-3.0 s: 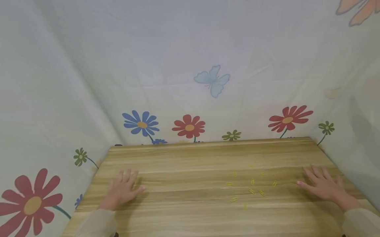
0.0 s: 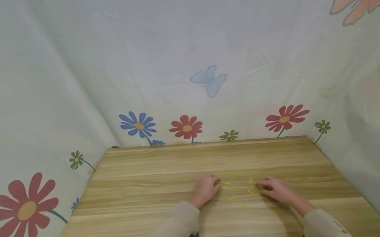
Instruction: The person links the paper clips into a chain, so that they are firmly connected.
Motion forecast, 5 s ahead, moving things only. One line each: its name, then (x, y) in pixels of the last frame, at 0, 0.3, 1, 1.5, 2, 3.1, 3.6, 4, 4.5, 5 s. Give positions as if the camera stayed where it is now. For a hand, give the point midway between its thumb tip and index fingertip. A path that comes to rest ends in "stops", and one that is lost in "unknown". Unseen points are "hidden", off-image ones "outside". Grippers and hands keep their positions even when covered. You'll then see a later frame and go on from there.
yellow paper clip: (259, 193) (259, 193) (258, 191) (258, 191) (259, 190) (251, 187) (242, 184) (237, 182) stops
left hand: (216, 181) (220, 182) (221, 183) (221, 184) (221, 185) (219, 179) (222, 179) (225, 178) (226, 179) (223, 180)
right hand: (252, 186) (252, 186) (251, 188) (251, 188) (253, 188) (246, 185) (237, 181) (233, 181) stops

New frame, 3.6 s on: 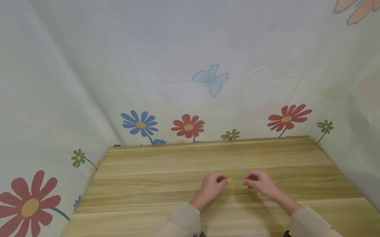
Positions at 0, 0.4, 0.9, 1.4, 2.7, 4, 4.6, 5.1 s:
yellow paper clip: (230, 179) (233, 178) (234, 180) (232, 181) (231, 183) (224, 187) hidden hidden
yellow paper clip: (244, 183) (239, 182) (237, 181) (238, 180) (234, 182) (231, 187) (222, 187) (221, 188)
left hand: (223, 178) (226, 178) (228, 179) (224, 180) (228, 181) (220, 187) (214, 186) (213, 188)
right hand: (239, 180) (235, 180) (233, 181) (235, 179) (230, 180) (230, 185) (230, 193) (230, 196)

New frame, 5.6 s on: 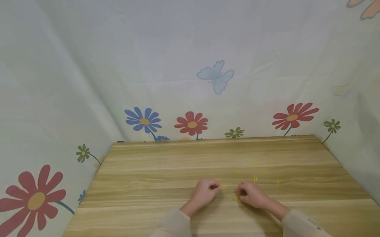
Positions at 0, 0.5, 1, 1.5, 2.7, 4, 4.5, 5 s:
yellow paper clip: (236, 197) (236, 191) (235, 187) (233, 185) (233, 185) (233, 184) (232, 186) (229, 187)
left hand: (218, 187) (219, 187) (221, 186) (224, 184) (220, 184) (227, 182) (226, 185) (222, 186)
right hand: (234, 195) (235, 190) (235, 186) (232, 183) (232, 183) (229, 182) (230, 183) (240, 189)

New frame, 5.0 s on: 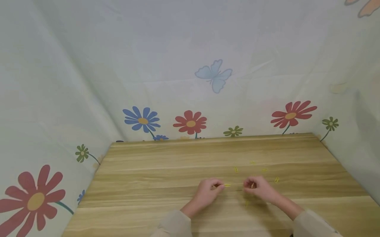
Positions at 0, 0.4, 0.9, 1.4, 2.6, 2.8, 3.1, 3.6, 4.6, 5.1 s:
yellow paper clip: (246, 203) (246, 203) (245, 200) (246, 199) (246, 198) (245, 198) (245, 199) (244, 200) (240, 184) (234, 183)
right hand: (238, 187) (242, 198) (239, 200) (241, 197) (242, 197) (242, 198) (242, 198) (241, 198) (236, 180) (229, 178)

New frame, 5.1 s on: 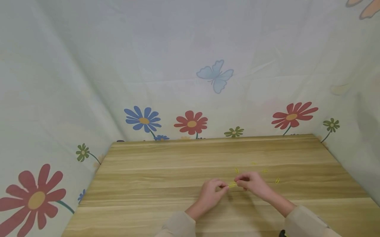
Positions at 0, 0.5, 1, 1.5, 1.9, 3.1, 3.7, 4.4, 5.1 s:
yellow paper clip: (235, 184) (233, 185) (235, 186) (234, 186) (234, 186) (230, 188) (226, 187) stops
right hand: (230, 179) (229, 180) (232, 181) (232, 182) (231, 182) (239, 173) (238, 164) (236, 163) (231, 166)

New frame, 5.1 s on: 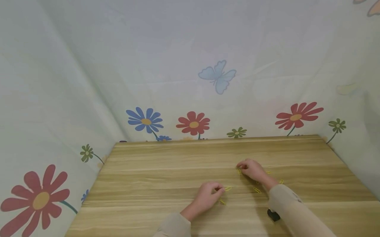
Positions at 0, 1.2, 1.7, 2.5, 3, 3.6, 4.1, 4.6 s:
yellow paper clip: (240, 172) (239, 172) (237, 172) (240, 173) (241, 174) (236, 175) (231, 178) (229, 180)
right hand: (234, 167) (234, 169) (234, 170) (237, 171) (239, 172) (233, 172) (229, 174) (227, 177)

